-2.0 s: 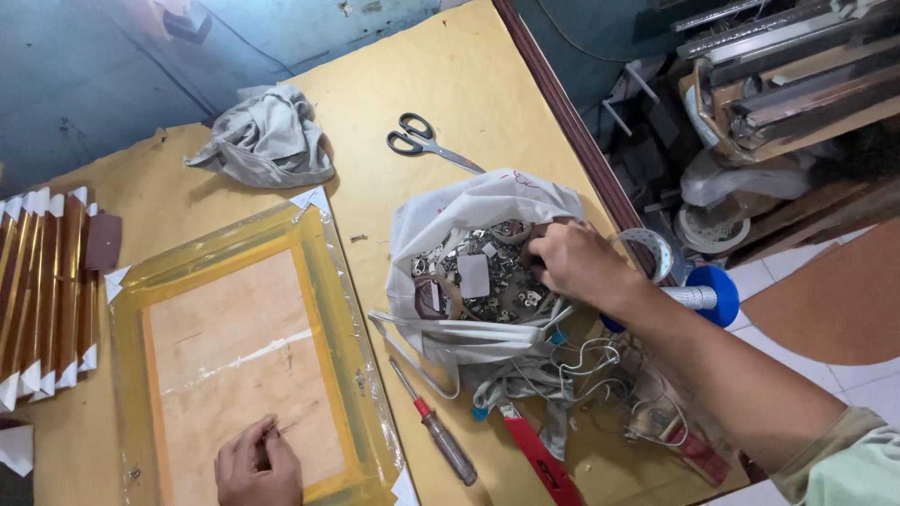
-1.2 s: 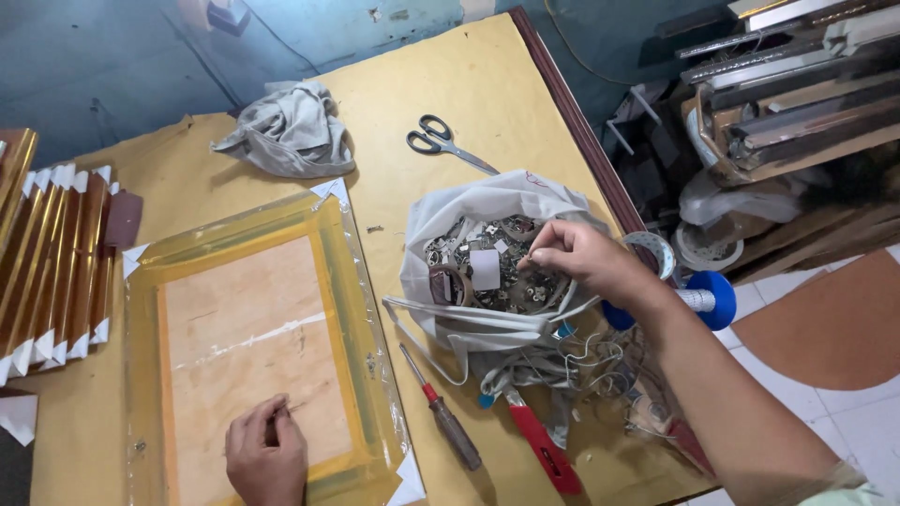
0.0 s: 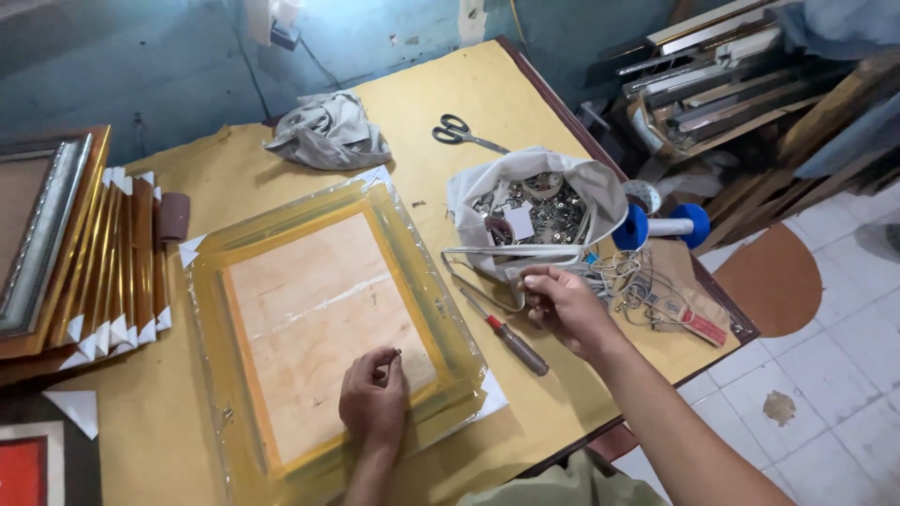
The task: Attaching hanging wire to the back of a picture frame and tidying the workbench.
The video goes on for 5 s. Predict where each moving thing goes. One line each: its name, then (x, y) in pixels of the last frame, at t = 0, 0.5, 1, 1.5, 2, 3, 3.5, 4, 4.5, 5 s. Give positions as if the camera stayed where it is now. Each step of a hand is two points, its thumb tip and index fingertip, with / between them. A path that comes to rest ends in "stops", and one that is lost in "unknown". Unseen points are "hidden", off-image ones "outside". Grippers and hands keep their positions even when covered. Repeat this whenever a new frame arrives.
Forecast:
screwdriver with red collar: (502, 330) (502, 330) (502, 330) (502, 330) (502, 330) (502, 330) (503, 327) (506, 302) (487, 296) (479, 297)
small metal ring hanger: (522, 284) (513, 289) (505, 294) (495, 299) (500, 310) (488, 323) (428, 333) (436, 302) (437, 308) (435, 312)
small screw: (398, 351) (400, 349) (397, 349) (471, 297) (496, 311) (487, 323) (429, 332) (438, 301) (439, 304) (436, 309)
left hand: (396, 361)/(394, 352) (399, 359)/(398, 352) (397, 357)/(395, 350) (473, 307)/(467, 293) (499, 320)/(494, 309) (489, 334)/(489, 330) (427, 340)/(423, 334) (433, 311)/(433, 301) stops
right hand: (528, 282)/(522, 275) (586, 219)/(573, 207) (550, 216)/(552, 216) (506, 301)/(496, 291) (508, 317)/(506, 304) (495, 317)/(485, 325) (517, 358)/(513, 330) (519, 316)/(517, 300) (499, 311)/(489, 292) (491, 313)/(478, 298)

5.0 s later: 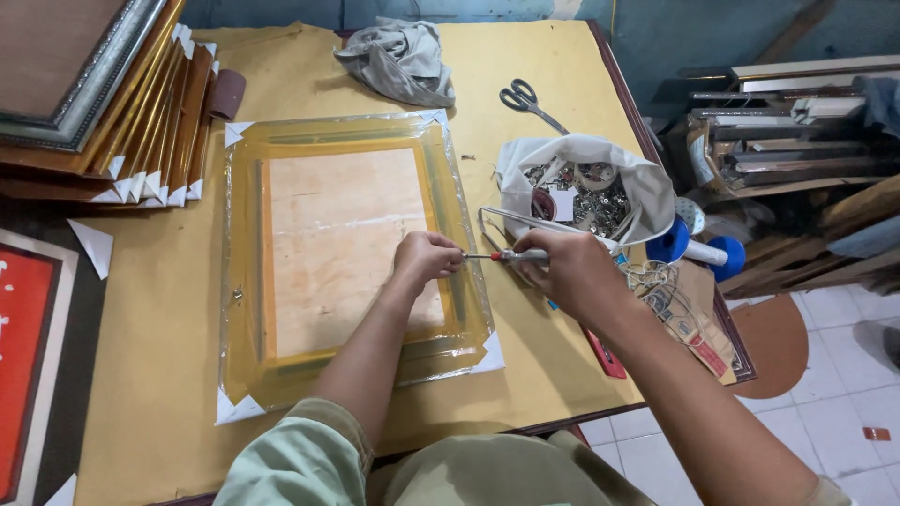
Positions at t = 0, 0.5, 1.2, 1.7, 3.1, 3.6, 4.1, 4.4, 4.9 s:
screwdriver with red collar: (510, 256) (492, 235) (489, 222) (502, 232) (507, 226) (501, 231) (506, 230) stops
right hand: (524, 269)/(516, 251) (511, 232)/(491, 233) (489, 210)/(497, 221) (513, 229)/(501, 231) (497, 213)/(514, 229) (497, 210)/(508, 221) (501, 205)/(510, 222) (519, 222)/(508, 227) (521, 220)/(502, 225)

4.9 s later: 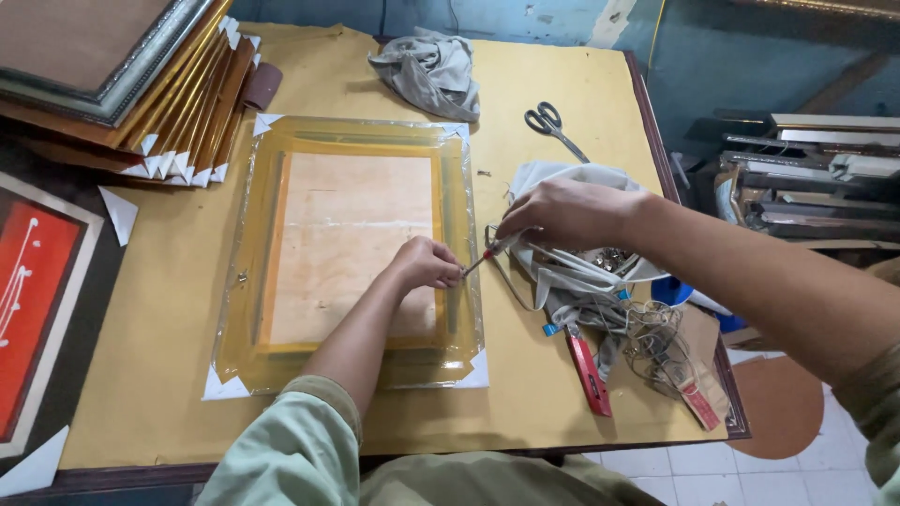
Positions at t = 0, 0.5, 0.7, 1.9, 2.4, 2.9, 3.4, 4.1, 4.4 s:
right hand: (519, 238)/(501, 241) (521, 250)/(491, 255) (502, 233)/(513, 242) (533, 248)/(500, 242) (530, 253)/(497, 238) (528, 243)/(491, 227) (530, 249)/(489, 232) (513, 250)/(487, 256) (493, 233)/(504, 242)

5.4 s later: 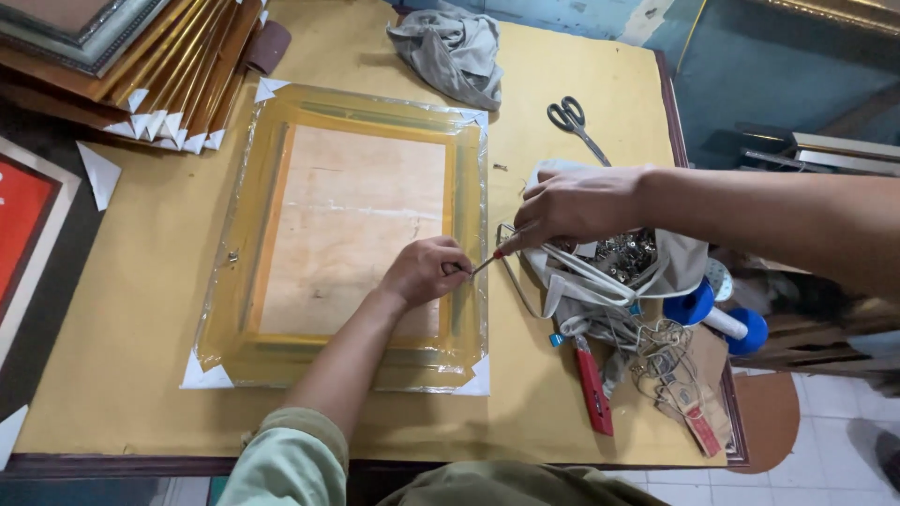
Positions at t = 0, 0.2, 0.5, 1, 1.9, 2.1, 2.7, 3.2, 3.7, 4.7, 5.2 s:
screwdriver with red collar: (506, 249) (507, 244) (512, 245) (515, 247) (518, 232) stops
right hand: (535, 244)/(502, 255) (522, 232)/(497, 230) (540, 248)/(505, 222) (525, 226)/(522, 229) (550, 228)/(513, 231) (536, 227)/(506, 242) (534, 237)/(515, 246) (542, 229)/(513, 242) (520, 225)/(512, 208) (534, 235)/(506, 242) (549, 227)/(520, 240)

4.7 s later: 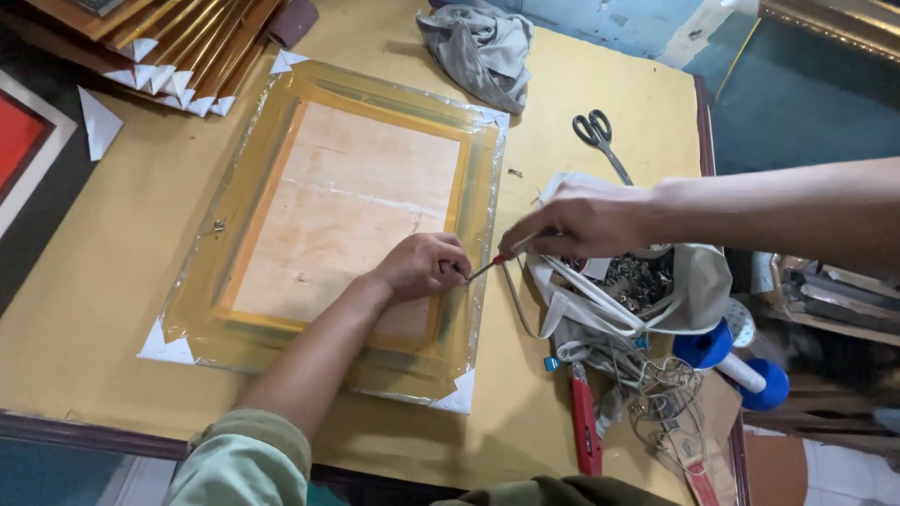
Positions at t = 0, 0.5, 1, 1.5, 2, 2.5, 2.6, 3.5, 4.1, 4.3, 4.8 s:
screwdriver with red collar: (509, 253) (513, 249) (511, 251) (511, 251) (505, 253) (503, 259) (503, 253) (503, 258) (537, 290) (521, 317) (507, 336)
right hand: (532, 251)/(500, 255) (551, 245)/(516, 256) (526, 260)/(510, 211) (526, 236)/(517, 239) (522, 242)/(498, 251) (532, 255)/(507, 265) (528, 256)/(497, 268) (514, 256)/(488, 266) (579, 303)/(551, 287) (530, 369)/(522, 330) (547, 389)/(552, 361)

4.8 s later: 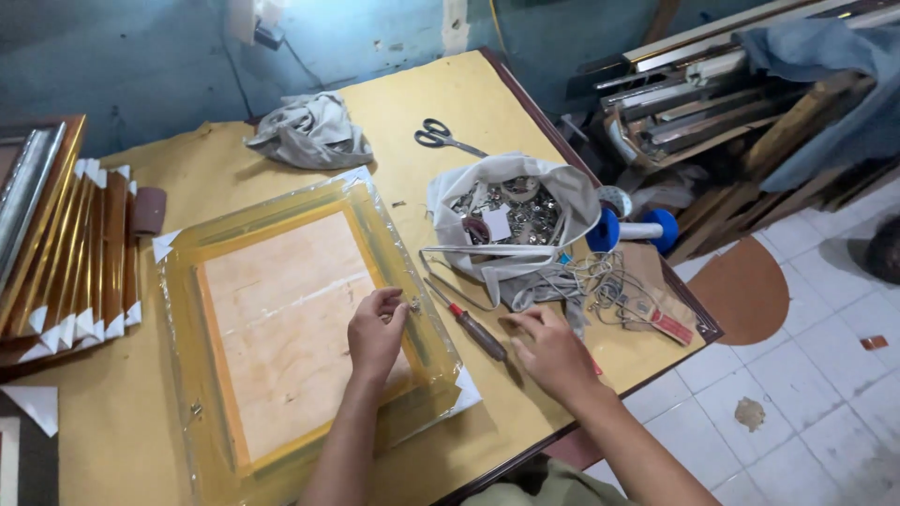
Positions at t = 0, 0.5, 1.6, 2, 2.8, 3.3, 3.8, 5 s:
hanging wire: (615, 288) (603, 284) (379, 309) (345, 345) (365, 356) (373, 374) (367, 379) (371, 371)
left hand: (404, 304)/(402, 292) (517, 297)/(518, 272) (217, 317)/(239, 314) (184, 401)/(187, 397) (179, 436)/(187, 416) (194, 456)/(194, 437) (166, 472)/(167, 457) (175, 425)/(167, 410)
right hand: (515, 339)/(507, 317) (642, 281)/(637, 274) (480, 305)/(478, 300) (466, 317)/(468, 314) (230, 422)/(225, 408) (211, 448)/(211, 428) (232, 440)/(236, 431) (154, 434)/(170, 412)

